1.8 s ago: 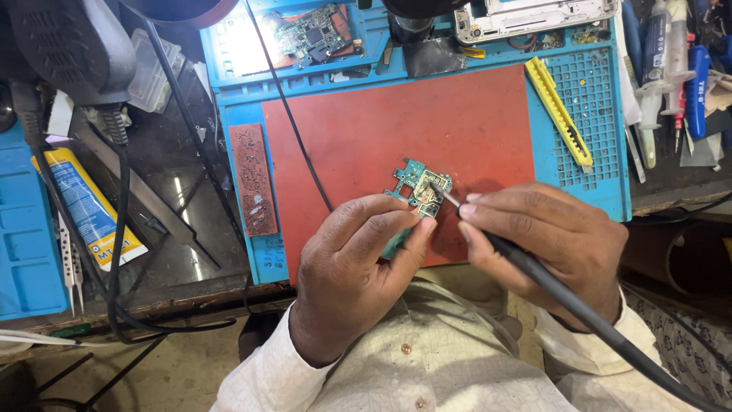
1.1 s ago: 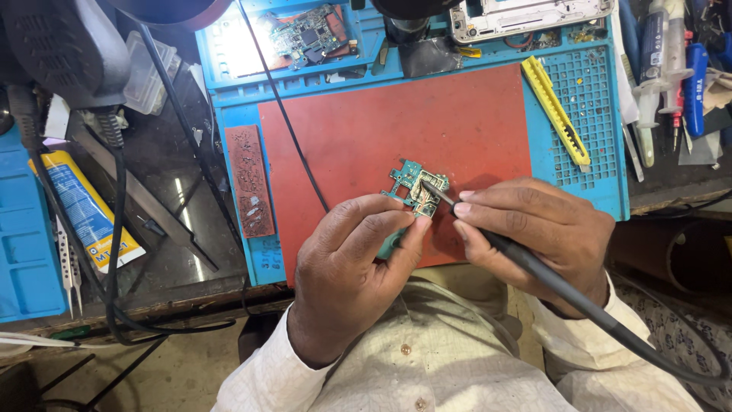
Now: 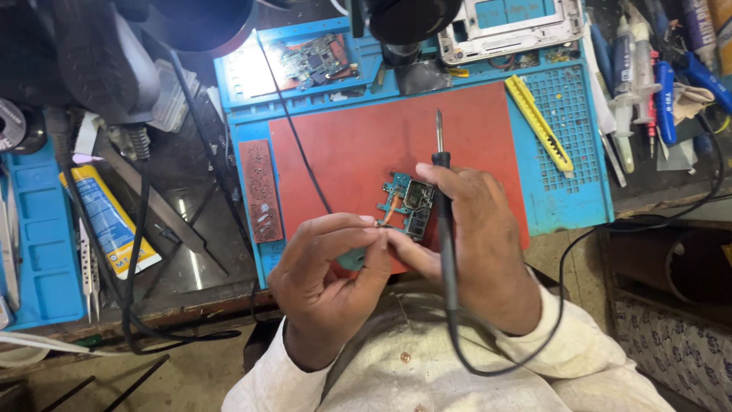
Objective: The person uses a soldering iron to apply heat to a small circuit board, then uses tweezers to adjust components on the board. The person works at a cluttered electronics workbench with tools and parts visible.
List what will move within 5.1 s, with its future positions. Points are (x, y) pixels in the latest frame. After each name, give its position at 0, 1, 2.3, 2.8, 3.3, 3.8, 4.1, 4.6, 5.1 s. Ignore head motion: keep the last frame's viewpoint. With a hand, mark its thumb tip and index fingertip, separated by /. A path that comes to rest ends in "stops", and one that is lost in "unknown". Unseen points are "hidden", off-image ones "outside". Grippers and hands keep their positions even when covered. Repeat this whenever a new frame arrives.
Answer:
black soldering iron: (445, 223) (525, 241) (499, 258) stops
small green circuit board: (408, 205) (425, 201) stops
teal desoldering wick spool: (351, 257) (367, 244) (366, 243) (373, 245) stops
left hand: (383, 234)/(370, 230) (394, 224)/(387, 220) (399, 224)/(380, 220) (408, 227)/(388, 220) stops
right hand: (394, 236)/(424, 163) (492, 231)/(500, 192) (445, 235)/(447, 213) (445, 235)/(447, 209) (443, 232)/(447, 209) (442, 232)/(447, 209) (442, 232)/(449, 209) (445, 236)/(450, 225) (449, 237)/(454, 212)

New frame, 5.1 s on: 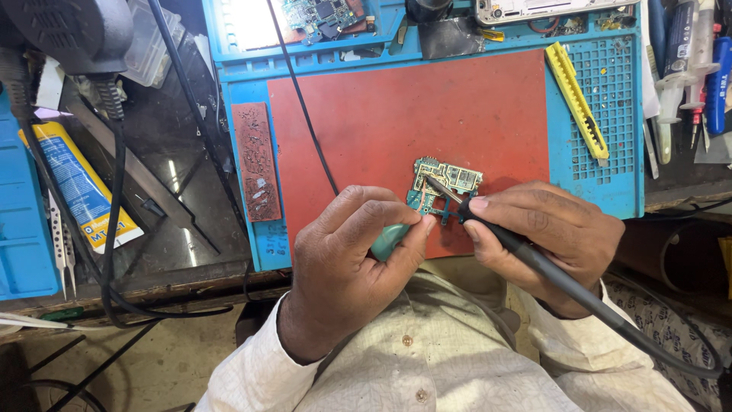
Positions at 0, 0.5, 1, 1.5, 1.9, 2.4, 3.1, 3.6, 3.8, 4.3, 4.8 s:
black soldering iron: (530, 255) (524, 254) (512, 259) (516, 263) (513, 263) (520, 264) (522, 265) (519, 262) (521, 263) (520, 265) (518, 259)
teal desoldering wick spool: (390, 241) (390, 242) (388, 241) (390, 241) (390, 241) (392, 241) (393, 245) (394, 244) (396, 252) (399, 258) (397, 250)
left hand: (426, 222)/(411, 215) (429, 223)/(412, 216) (424, 220)/(408, 214) (426, 221)/(410, 214) (428, 219)/(412, 213) (429, 220)/(413, 213) (431, 223)/(415, 217) (427, 225)/(412, 219) (430, 231)/(414, 228) stops
right hand: (471, 231)/(480, 204) (463, 224)/(473, 200) (457, 221)/(463, 200) (459, 221)/(467, 205) (461, 225)/(469, 207) (460, 219)/(467, 202) (463, 222)/(473, 207) stops

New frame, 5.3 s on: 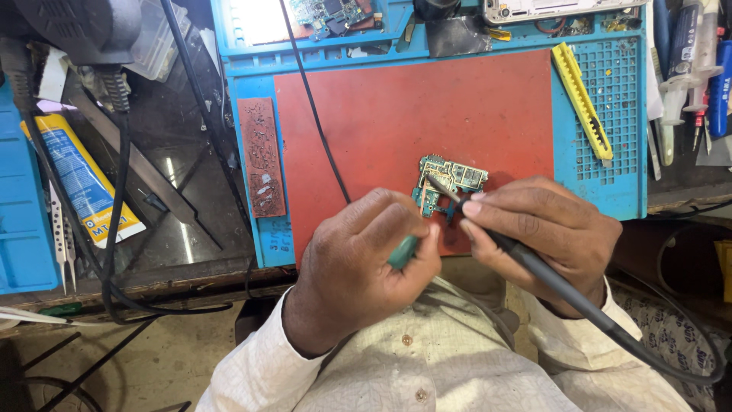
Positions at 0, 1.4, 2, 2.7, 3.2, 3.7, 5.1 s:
black soldering iron: (523, 256) (540, 251) (543, 253) (548, 254) (547, 252) (543, 247) (548, 229)
right hand: (468, 226)/(475, 205) (479, 228)/(482, 206) (480, 227)/(486, 203) (486, 229)/(492, 205) (487, 227)/(491, 205) (482, 228)/(485, 203) (485, 218)/(487, 194)

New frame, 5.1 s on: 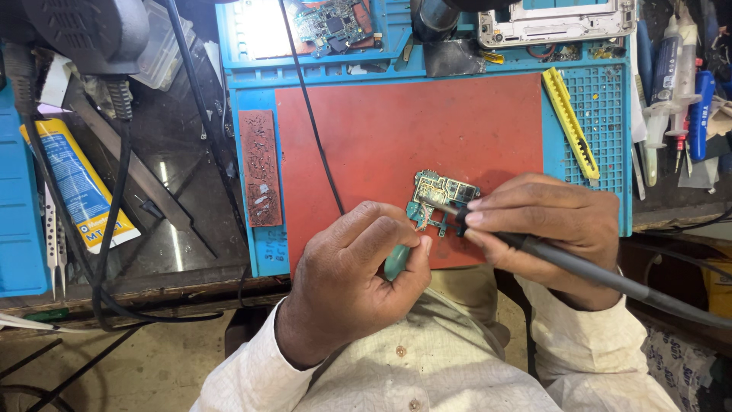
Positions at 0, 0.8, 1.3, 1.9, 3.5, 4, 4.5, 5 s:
black soldering iron: (535, 247) (540, 254) (528, 276) (621, 297) hidden hidden hidden hidden
teal desoldering wick spool: (396, 262) (397, 259) (404, 261) (415, 272) hidden hidden hidden (406, 238)
left hand: (425, 244)/(409, 243) (423, 239)/(407, 238) (430, 240)/(415, 239) (429, 253)/(412, 251) (435, 296)/(442, 221) (432, 290)/(438, 217) (433, 292)/(433, 203) (435, 282)/(426, 204)
right hand: (475, 235)/(477, 212) (479, 231)/(481, 210) (471, 242)/(478, 222) (564, 256)/(575, 239) outside outside outside unknown

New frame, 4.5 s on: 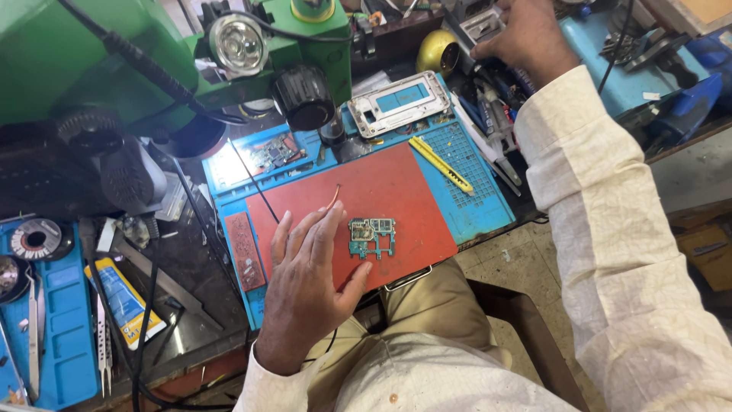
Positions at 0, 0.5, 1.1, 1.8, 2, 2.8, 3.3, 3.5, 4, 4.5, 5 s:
teal desoldering wick spool: hidden (333, 232) (331, 220) hidden hidden (333, 216) (343, 214) (348, 212) (327, 225) (305, 239) (281, 255)
blue-handled wire cutters: (511, 101) (511, 101) (511, 101) (555, 107) (537, 134) (460, 204) (397, 202) (385, 199) (381, 198) (390, 194) (474, 151)
left hand: (367, 267)/(337, 204) (365, 259)/(336, 208) (356, 207)/(342, 203) (351, 207)/(342, 207) (353, 205)/(342, 204) (330, 184)/(326, 179) (339, 197)/(342, 185) (343, 196)/(334, 174) (343, 199)/(324, 173) (357, 202)/(355, 194) (307, 230)/(308, 221)

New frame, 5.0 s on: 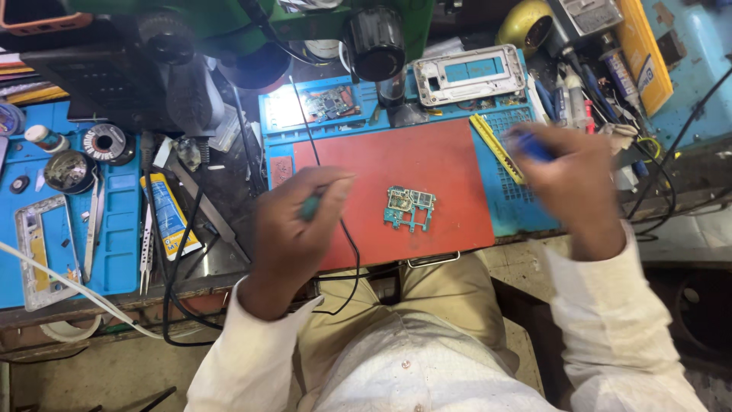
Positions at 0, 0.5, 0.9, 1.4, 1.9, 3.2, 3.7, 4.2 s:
small green circuit board: (409, 208) (409, 208) (394, 202) (386, 193) (386, 193) (361, 180) (362, 180) (373, 181)
teal desoldering wick spool: (309, 207) (222, 193) (227, 198) (232, 205) stops
blue-handled wire cutters: (530, 145) (596, 100) stops
left hand: (339, 187)/(341, 179) (241, 175)/(227, 165) (250, 186)/(237, 162) (338, 246)/(330, 234) (382, 229)/(357, 158) (361, 211)/(326, 140) (364, 213)/(329, 141) (368, 213)/(347, 152)
right hand: (512, 146)/(515, 128) (574, 119)/(587, 94) (393, 227)/(393, 175) (580, 174)/(588, 168) (569, 180)/(578, 174) (374, 196)/(379, 190) (380, 197)/(385, 193) (388, 206)/(387, 195)

